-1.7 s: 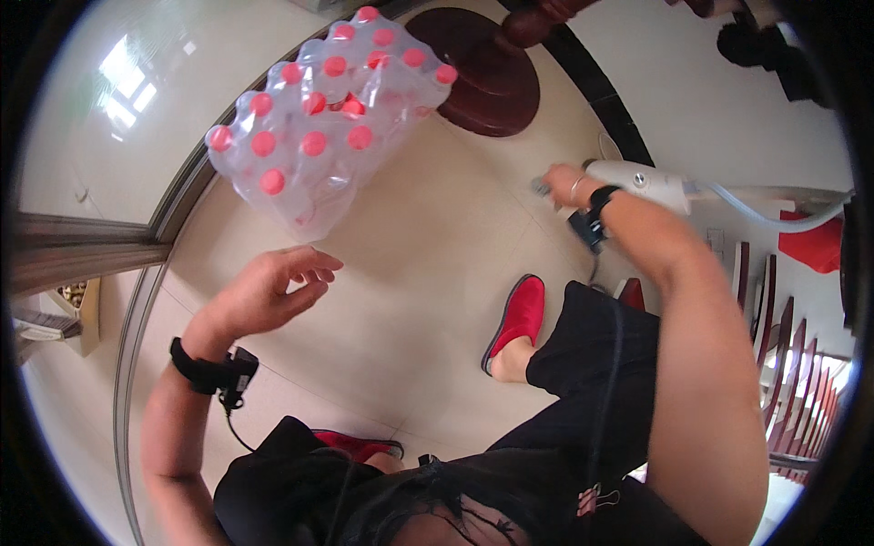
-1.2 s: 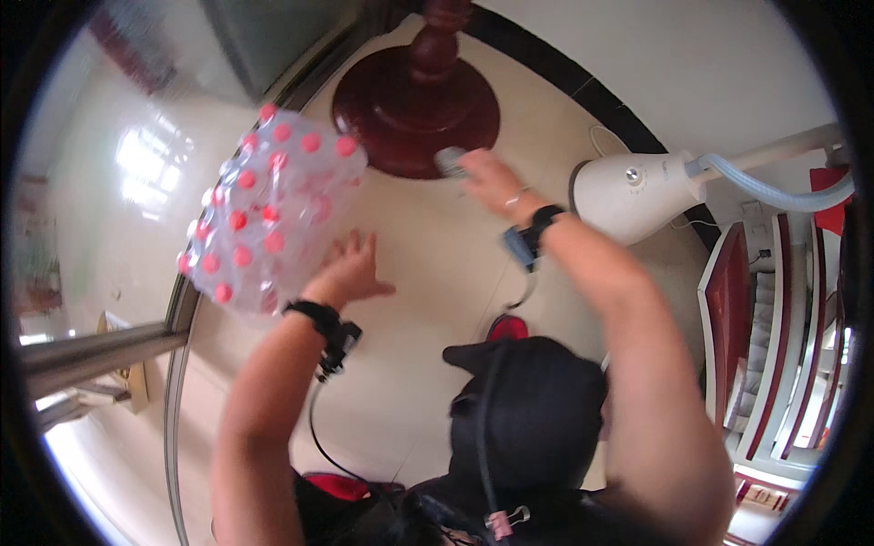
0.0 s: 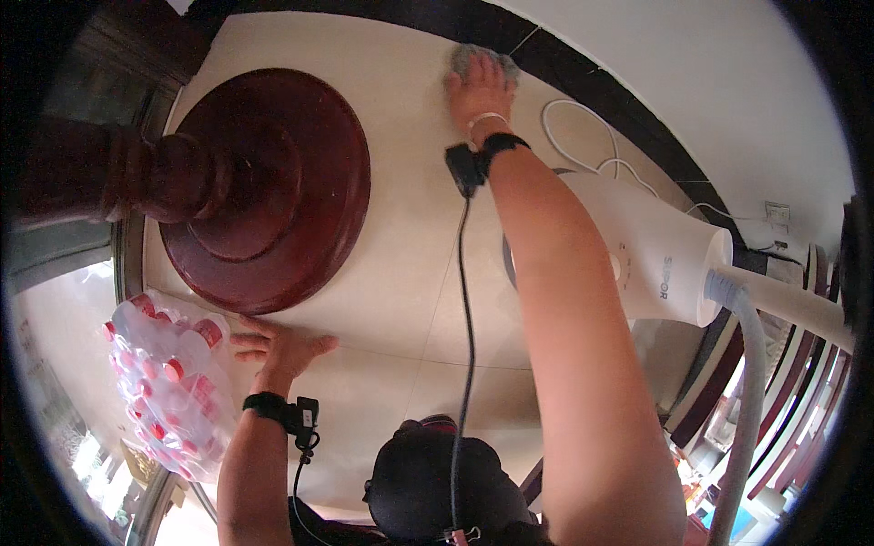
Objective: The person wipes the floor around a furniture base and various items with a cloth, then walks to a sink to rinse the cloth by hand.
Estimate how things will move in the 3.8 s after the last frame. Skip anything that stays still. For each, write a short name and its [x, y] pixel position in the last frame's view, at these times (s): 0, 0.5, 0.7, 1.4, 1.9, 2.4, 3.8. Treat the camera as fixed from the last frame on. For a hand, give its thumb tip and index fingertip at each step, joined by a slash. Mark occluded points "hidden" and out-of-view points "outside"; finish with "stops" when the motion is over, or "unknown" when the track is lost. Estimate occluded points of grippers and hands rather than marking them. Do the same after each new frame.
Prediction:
grey-green cleaning cloth: [483, 66] [487, 152] [484, 246] hidden hidden hidden [594, 307]
white garment steamer: [635, 253] [635, 253] [635, 253] [635, 253] [613, 250] [557, 213] [536, 185]
left hand: [329, 338]/[243, 325] [331, 332]/[244, 325] [333, 326]/[244, 315] [335, 315]/[244, 302] [334, 321]/[242, 308] [337, 321]/[245, 307] [295, 315]/[256, 283]
right hand: [450, 77]/[472, 55] [459, 160]/[492, 139] [450, 272]/[480, 238] [621, 266]/[617, 261] [640, 249]/[628, 230] [605, 202]/[590, 181] [575, 285]/[596, 282]

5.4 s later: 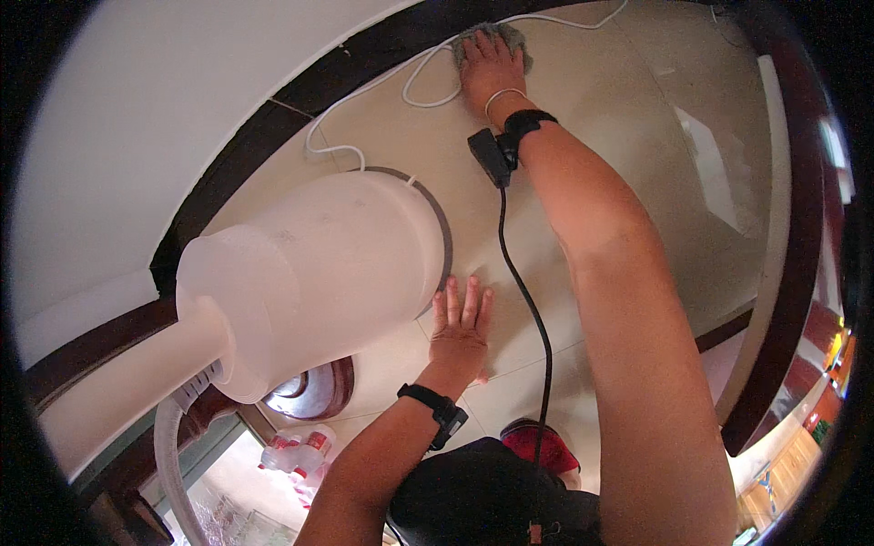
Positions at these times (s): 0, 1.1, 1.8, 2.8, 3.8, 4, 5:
grey-green cleaning cloth: [492, 51] [324, 174] [389, 136] [526, 45] [581, 88] [584, 106] [593, 288]
left hand: [484, 376]/[479, 293] [482, 369]/[486, 292] [482, 378]/[481, 296] [483, 379]/[485, 298] [480, 378]/[473, 289] [482, 372]/[476, 284] [285, 330]/[241, 280]
right hand: [466, 61]/[469, 37] [339, 152]/[309, 155] [400, 162]/[374, 161] [517, 53]/[503, 35] [550, 77]/[567, 54] [544, 98]/[562, 73] [564, 288]/[592, 268]

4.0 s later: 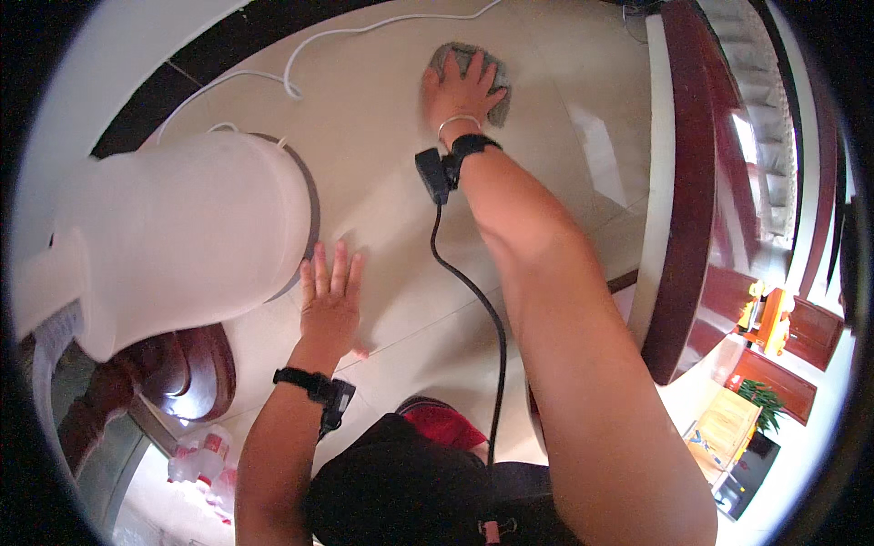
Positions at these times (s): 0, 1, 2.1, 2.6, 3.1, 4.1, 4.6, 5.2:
grey-green cleaning cloth: [468, 82] [473, 259] [373, 263] [333, 360] [343, 368] [497, 248] [232, 259] [169, 194]
white garment steamer: [184, 239] [181, 243] [243, 178] [249, 189] stops
left hand: [363, 353]/[349, 258] [149, 293]/[118, 251] [239, 244]/[162, 199] [273, 436]/[270, 414] [315, 422]/[310, 402] [359, 430]/[309, 441] [352, 416]/[314, 416] [366, 435]/[331, 427]
right hand: [428, 74]/[450, 52] [442, 260]/[471, 239] [352, 293]/[355, 255] [321, 331]/[309, 344] [344, 331]/[316, 343] [457, 262]/[477, 236] [249, 280]/[224, 256] [178, 208]/[171, 190]

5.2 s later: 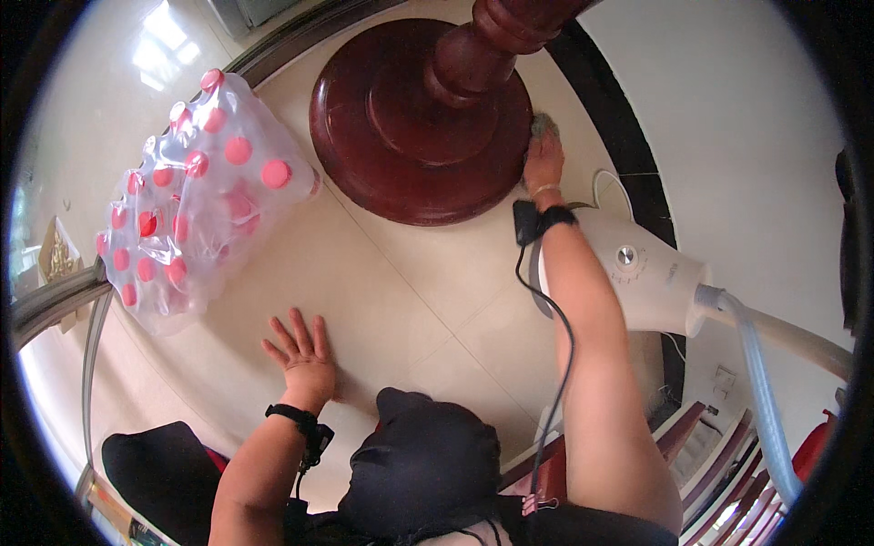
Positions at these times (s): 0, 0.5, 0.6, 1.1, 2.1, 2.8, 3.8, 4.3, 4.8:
grey-green cleaning cloth: [544, 131] [396, 249] [341, 276] [338, 239] [315, 250] [171, 272] [245, 152] [176, 291] [362, 310]
shrink-wrapped pack of red-capped bottles: [202, 198] [202, 198] [202, 198] [206, 200] [214, 195] [209, 201] [162, 402] [167, 402] [173, 314]
left hand: [324, 360]/[317, 317] [344, 365]/[328, 310] [340, 358]/[317, 312] [168, 299]/[176, 281] [182, 276]/[178, 283] [174, 296]/[172, 303] [121, 419]/[127, 404] [129, 417]/[132, 403] [145, 370]/[142, 353]
right hand: [534, 140]/[541, 129] [382, 280]/[387, 249] [347, 307]/[341, 276] [342, 276]/[330, 246] [305, 293]/[309, 241] [175, 299]/[164, 277] [212, 166]/[237, 121] [188, 313]/[171, 314] [375, 340]/[342, 338]

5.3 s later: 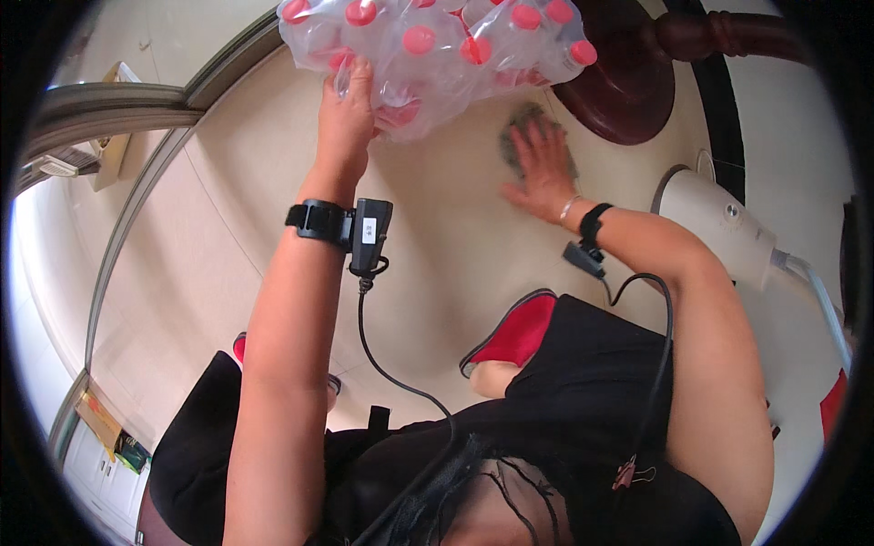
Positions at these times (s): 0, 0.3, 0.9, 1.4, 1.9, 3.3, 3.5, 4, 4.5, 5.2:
grey-green cleaning cloth: [533, 142] [374, 248] [526, 181] [252, 120] [384, 259] outside outside outside outside outside
shrink-wrapped pack of red-capped bottles: [434, 57] [435, 54] [433, 39] [433, 39] [436, 37] [456, 63] stops
left hand: [363, 64]/[357, 67] [329, 70]/[316, 76] [284, 120]/[295, 133] [223, 114]/[236, 122] [326, 104]/[306, 98] unknown
right hand: [497, 190]/[503, 134] [347, 300]/[329, 264] [500, 201]/[507, 173] [351, 226]/[337, 209] [364, 275]/[351, 267] outside outside outside outside outside

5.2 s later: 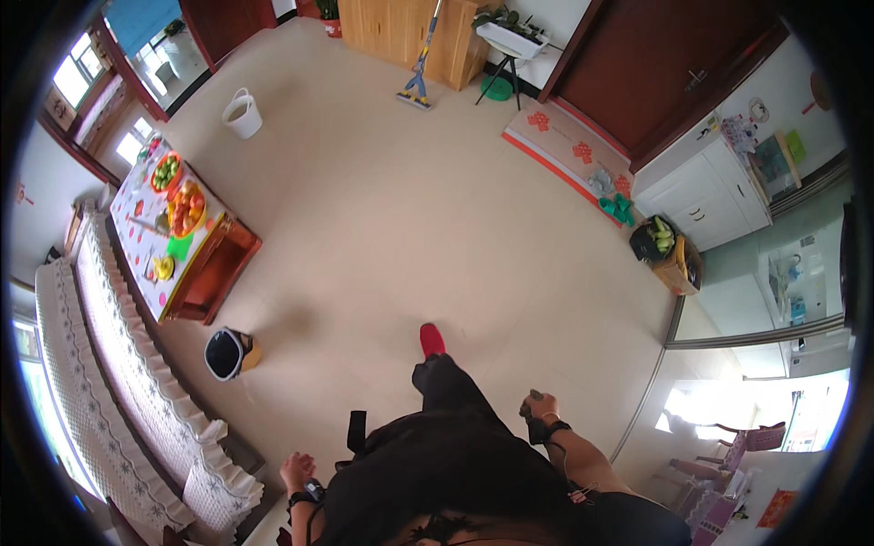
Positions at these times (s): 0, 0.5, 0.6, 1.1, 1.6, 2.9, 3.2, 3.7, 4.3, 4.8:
grey-green cleaning cloth: [531, 405] [514, 232] [512, 226] [398, 185] [297, 156] [460, 324] [468, 320] [397, 282] [332, 278] [269, 332]
clear plastic bottle with blue label: [428, 436] [428, 436] [428, 436] [428, 436] [428, 436] [492, 336] [490, 344] [362, 293] [304, 279] [258, 320]
left hand: [291, 451]/[297, 453] [303, 361]/[308, 364] [310, 346]/[315, 349] [385, 363]/[387, 363] [564, 241]/[564, 241] [524, 275]/[535, 298] [532, 276]/[542, 300] [531, 289]/[533, 289] [510, 363]/[512, 359] [420, 434]/[424, 427]
right hand: [528, 396]/[531, 399] [508, 213]/[514, 224] [502, 202]/[508, 219] [461, 121]/[466, 118] [283, 160]/[281, 165] [480, 325]/[483, 327] [499, 319]/[488, 320] [389, 293]/[381, 304] [317, 287]/[301, 299] [256, 339]/[243, 347]

